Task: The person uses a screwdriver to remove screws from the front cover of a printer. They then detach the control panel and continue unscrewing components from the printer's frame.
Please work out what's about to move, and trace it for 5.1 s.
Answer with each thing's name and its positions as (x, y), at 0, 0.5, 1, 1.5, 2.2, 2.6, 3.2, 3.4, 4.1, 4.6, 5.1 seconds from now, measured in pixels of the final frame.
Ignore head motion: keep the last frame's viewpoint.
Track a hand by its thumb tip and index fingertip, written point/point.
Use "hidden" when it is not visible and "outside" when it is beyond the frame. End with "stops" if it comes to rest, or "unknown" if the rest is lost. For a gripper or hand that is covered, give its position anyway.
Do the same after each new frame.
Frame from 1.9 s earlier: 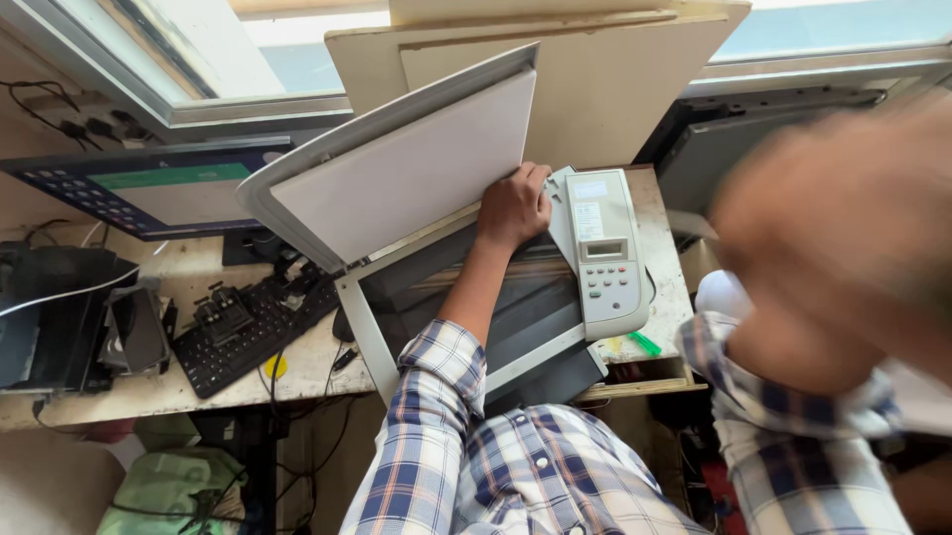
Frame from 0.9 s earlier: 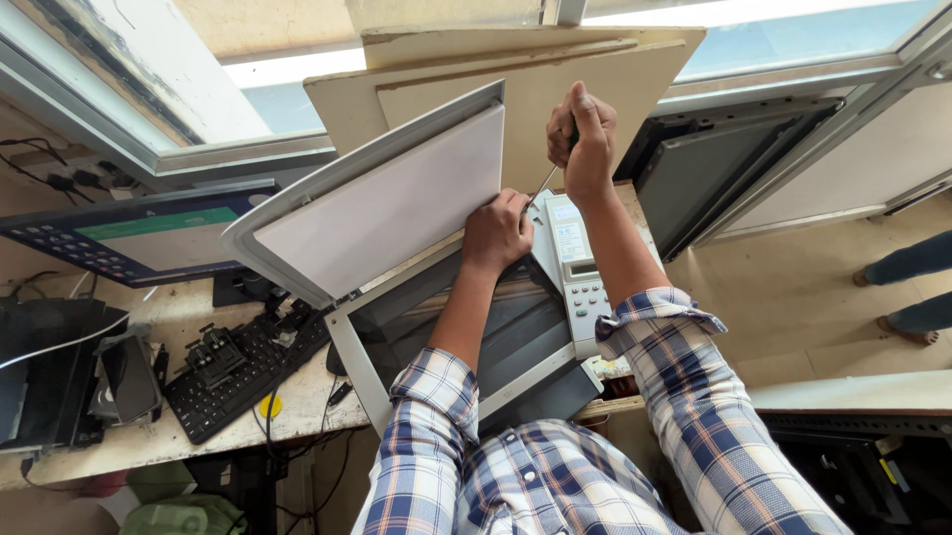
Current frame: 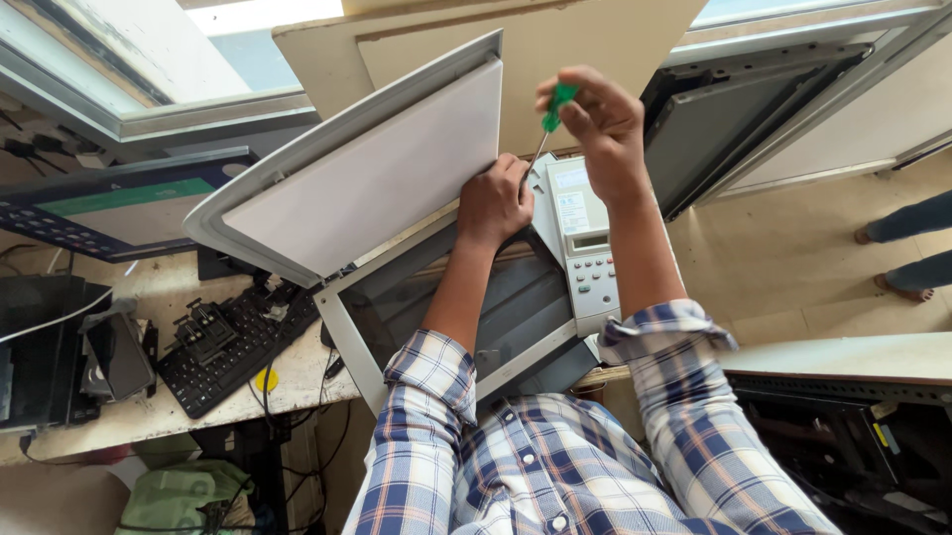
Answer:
green-handled screwdriver: (550, 122) (537, 127) (551, 118) (539, 113) (542, 115) (541, 116) (543, 120) (546, 114) (542, 120) (495, 140) (407, 231)
left hand: (525, 186)/(526, 173) (525, 185)/(526, 172) (531, 180)/(526, 175) (518, 184)/(526, 170) (513, 182)/(527, 167) (509, 177)/(524, 151) (508, 181)/(524, 153) (508, 182)/(523, 154) (504, 185)/(520, 157) (521, 222)/(497, 165) (296, 396)/(293, 394)
right hand: (557, 102)/(562, 70) (551, 101)/(533, 88) (570, 79)/(550, 32) (527, 93)/(525, 40) (535, 85)/(531, 34) (533, 93)/(528, 45) (540, 89)/(530, 50) (538, 97)/(543, 56) (542, 90)/(538, 54) (500, 120)/(476, 101) (400, 229)/(381, 214)

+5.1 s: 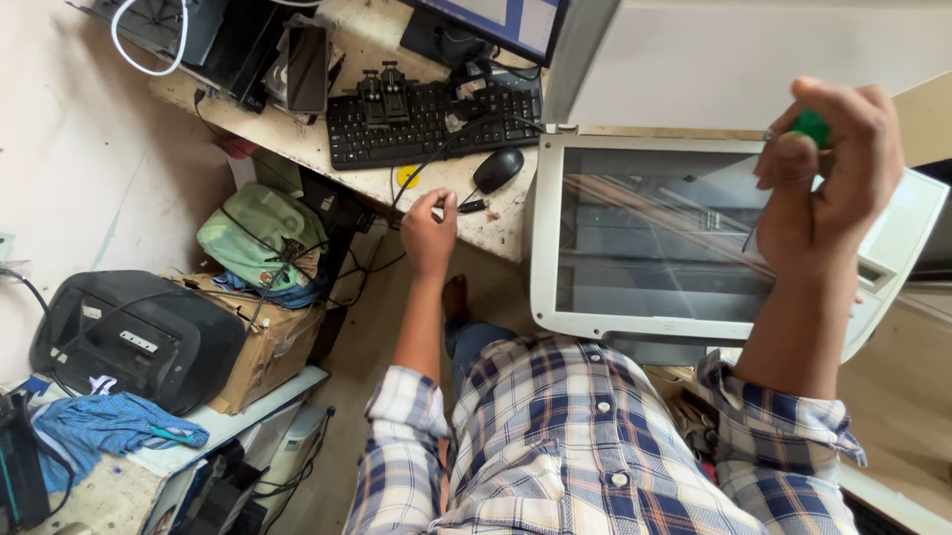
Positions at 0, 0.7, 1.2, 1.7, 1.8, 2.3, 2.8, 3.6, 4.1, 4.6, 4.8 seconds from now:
green-handled screwdriver: (806, 131) (732, 185) (670, 186) (683, 186) (683, 182) (700, 153) (671, 111) (613, 104) (551, 146) (604, 113) (602, 112)
left hand: (456, 191)/(451, 187) (481, 173)/(474, 176) (548, 136)/(552, 125) (554, 138)/(555, 127) (555, 138)/(557, 128) (553, 143)/(558, 123) (555, 152)/(557, 128) (547, 154)/(551, 140) stops
right hand: (799, 123)/(801, 91) (718, 181)/(716, 149) (666, 198)/(653, 160) (675, 196)/(664, 160) (674, 193)/(663, 157) (695, 163)/(683, 123) (685, 80)/(706, 49) (623, 69)/(637, 42) (556, 124)/(554, 113) (609, 80)/(620, 57) (606, 78)/(619, 49)

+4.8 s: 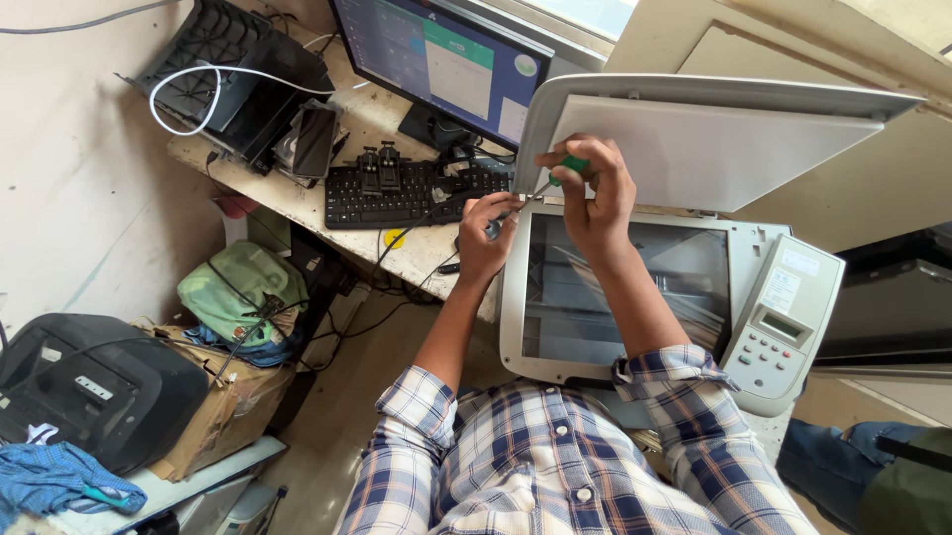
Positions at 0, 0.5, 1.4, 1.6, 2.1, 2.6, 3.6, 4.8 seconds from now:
green-handled screwdriver: (558, 177) (547, 162) (539, 162) (547, 150) (544, 156) (548, 149) (551, 151) (546, 157)
right hand: (561, 152)/(568, 130) (542, 159)/(540, 110) (519, 154)/(519, 109) (537, 146)/(531, 102) (537, 144)/(526, 89) (532, 138)/(526, 100) (545, 135)/(538, 91) (533, 149)/(518, 114)

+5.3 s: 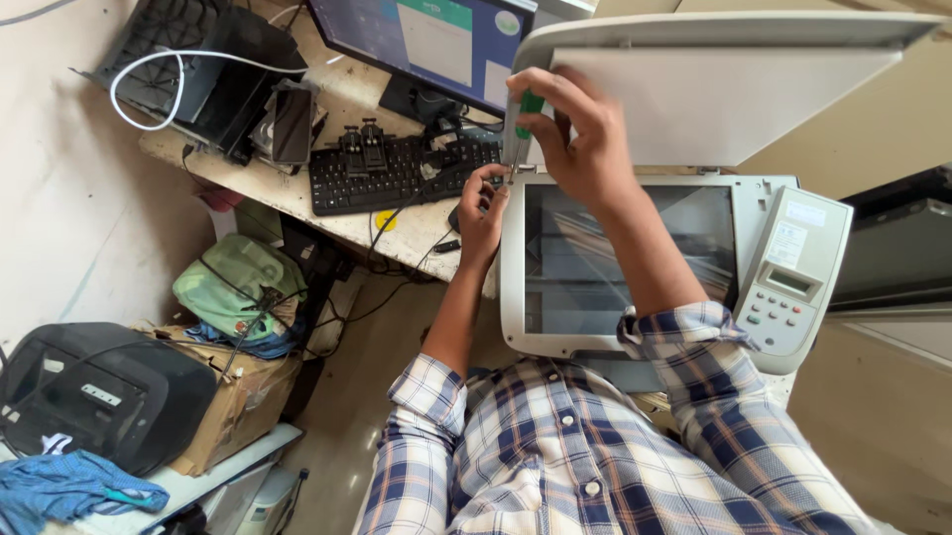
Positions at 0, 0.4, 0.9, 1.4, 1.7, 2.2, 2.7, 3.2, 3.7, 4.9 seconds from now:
green-handled screwdriver: (525, 122) (516, 134) (488, 199) (544, 277) (539, 283) (538, 274) (539, 283) (541, 278) (529, 277) (553, 274)
white flat ribbon cable: (178, 58) (178, 58) (178, 58) (151, 46) (216, 39) (353, 110) stops
black ribbed plastic printer cover: (156, 45) (156, 45) (156, 45) (156, 45) (156, 45) (120, 13) (121, 25) (111, 114) (266, 219) (423, 170)
left hand: (508, 195)/(506, 179) (513, 192)/(505, 173) (435, 188)/(429, 178) (87, 96)/(111, 108) (206, 19)/(206, 9) (116, 70)/(117, 118) (113, 82)/(160, 96) (121, 193)/(161, 198) (290, 289)/(309, 290) (406, 223)/(399, 231)
right hand: (514, 116)/(500, 73) (508, 125)/(492, 83) (501, 209)/(466, 179) (497, 262)/(507, 230) (492, 257)/(504, 228) (491, 250)/(501, 223) (494, 251)/(504, 231) (493, 261)/(509, 223) (473, 280)/(488, 226) (490, 269)/(507, 239)

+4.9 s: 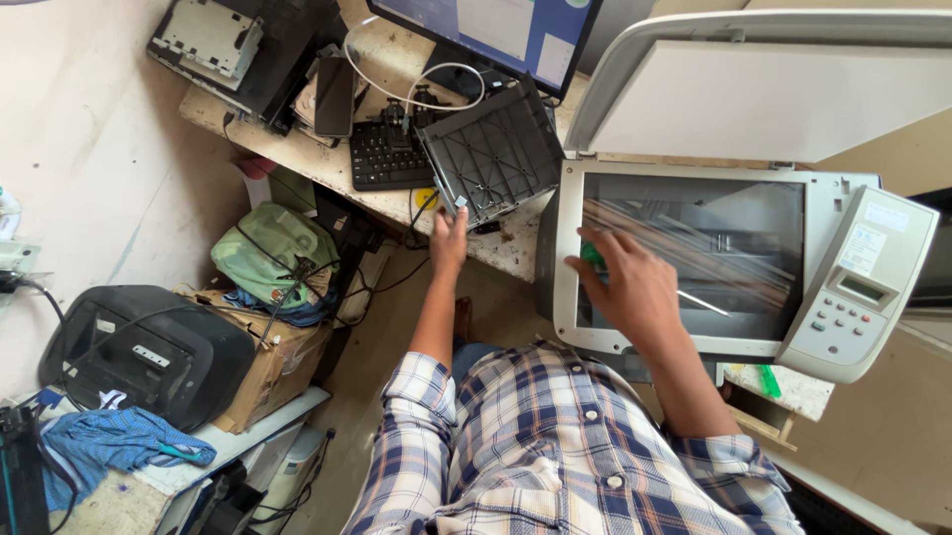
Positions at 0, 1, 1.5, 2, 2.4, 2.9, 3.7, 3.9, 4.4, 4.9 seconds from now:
green-handled screwdriver: (631, 270) (718, 332) (708, 324) (726, 328) (709, 329) (766, 324) (658, 333) (652, 329) (641, 327) (638, 330)
left hand: (462, 206)/(452, 213) (476, 193)/(472, 191) (483, 193)/(474, 196) (468, 203)/(466, 203) (480, 204)/(474, 205) (475, 197)/(472, 194) (535, 317)/(545, 295) (538, 318)/(549, 287) (542, 324)/(565, 291) (550, 329)/(571, 288)
right hand: (565, 262)/(582, 232) (676, 306)/(694, 287) (665, 302)/(681, 284) (686, 306)/(706, 287) (669, 308)/(690, 287) (735, 309)/(762, 281) (676, 369)/(720, 325) (661, 366)/(699, 322) (622, 352)/(666, 310) (609, 331)/(667, 309)

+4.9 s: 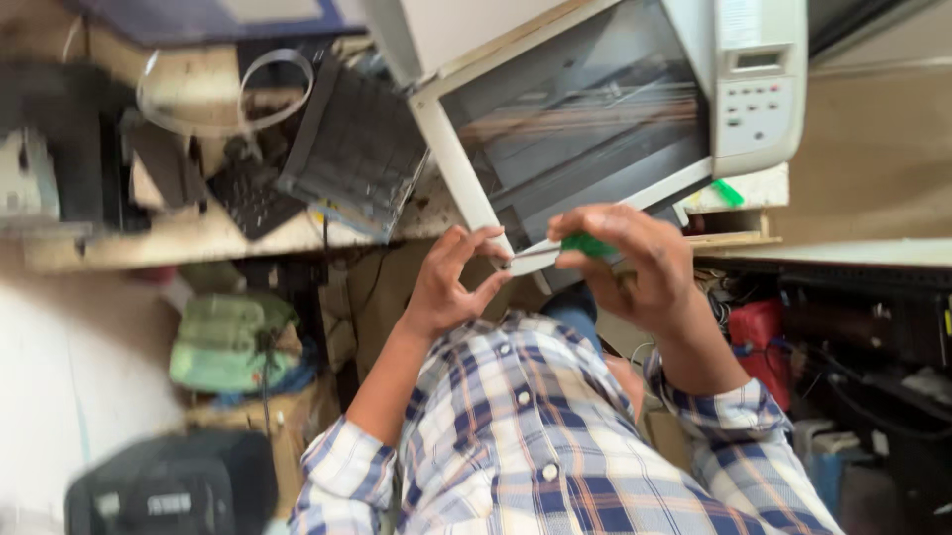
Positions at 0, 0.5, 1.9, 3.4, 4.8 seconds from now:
green-handled screwdriver: (574, 245) (569, 256) (625, 227) (640, 223) (561, 241)
left hand: (508, 276)/(502, 228) (499, 276)/(495, 234) (488, 244)/(489, 235) (487, 267)/(484, 245) (496, 266)/(496, 231)
right hand: (551, 259)/(587, 212) (562, 259)/(598, 219) (593, 245)/(650, 196) (602, 243)/(663, 187) (535, 260)/(577, 208)

